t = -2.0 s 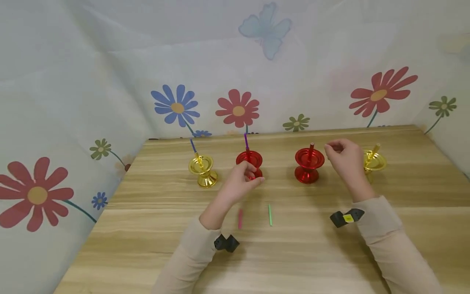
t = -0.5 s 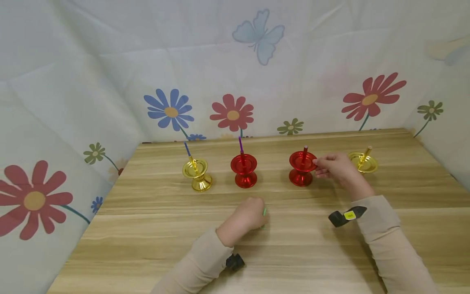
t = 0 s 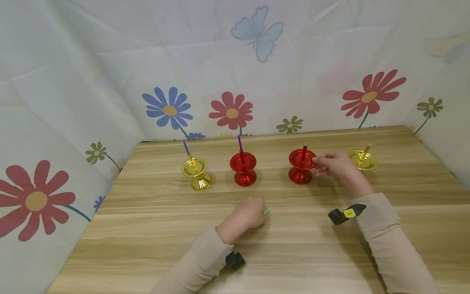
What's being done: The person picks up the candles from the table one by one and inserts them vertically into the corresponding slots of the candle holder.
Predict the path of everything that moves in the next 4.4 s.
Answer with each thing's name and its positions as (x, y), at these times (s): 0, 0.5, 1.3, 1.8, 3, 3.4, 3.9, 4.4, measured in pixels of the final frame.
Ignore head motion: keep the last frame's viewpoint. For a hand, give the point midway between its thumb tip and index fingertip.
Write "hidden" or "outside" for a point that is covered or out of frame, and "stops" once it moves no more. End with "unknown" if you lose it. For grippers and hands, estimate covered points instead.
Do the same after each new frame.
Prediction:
green candle: (266, 212) (265, 206) (269, 189) (277, 168) (294, 138) (302, 132) stops
left hand: (258, 214) (257, 211) (263, 195) (273, 173) (290, 141) (297, 138) stops

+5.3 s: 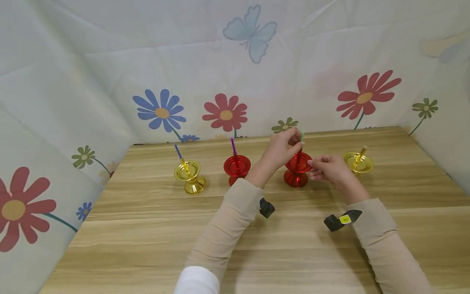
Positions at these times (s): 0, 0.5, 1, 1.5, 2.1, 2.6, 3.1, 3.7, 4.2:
pink candle: (227, 232) (227, 232) (227, 232) (227, 232) (227, 232) (227, 232) (227, 232) (228, 226) (230, 221)
left hand: (297, 142) (296, 143) (293, 144) (277, 159) (247, 182) (224, 197) (222, 214) (221, 222) (220, 226)
right hand: (302, 162) (302, 162) (303, 160) (312, 157) (332, 155) (357, 157) (366, 160) (359, 164) (359, 163)

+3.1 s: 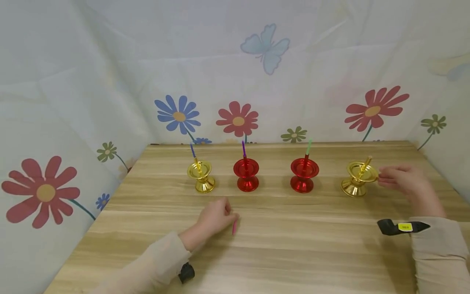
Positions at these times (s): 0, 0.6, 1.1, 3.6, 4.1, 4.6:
pink candle: (234, 226) (236, 222) (237, 218) (297, 185) (314, 172) (326, 167)
left hand: (229, 212) (228, 220) (227, 223) (290, 187) (308, 177) (321, 169)

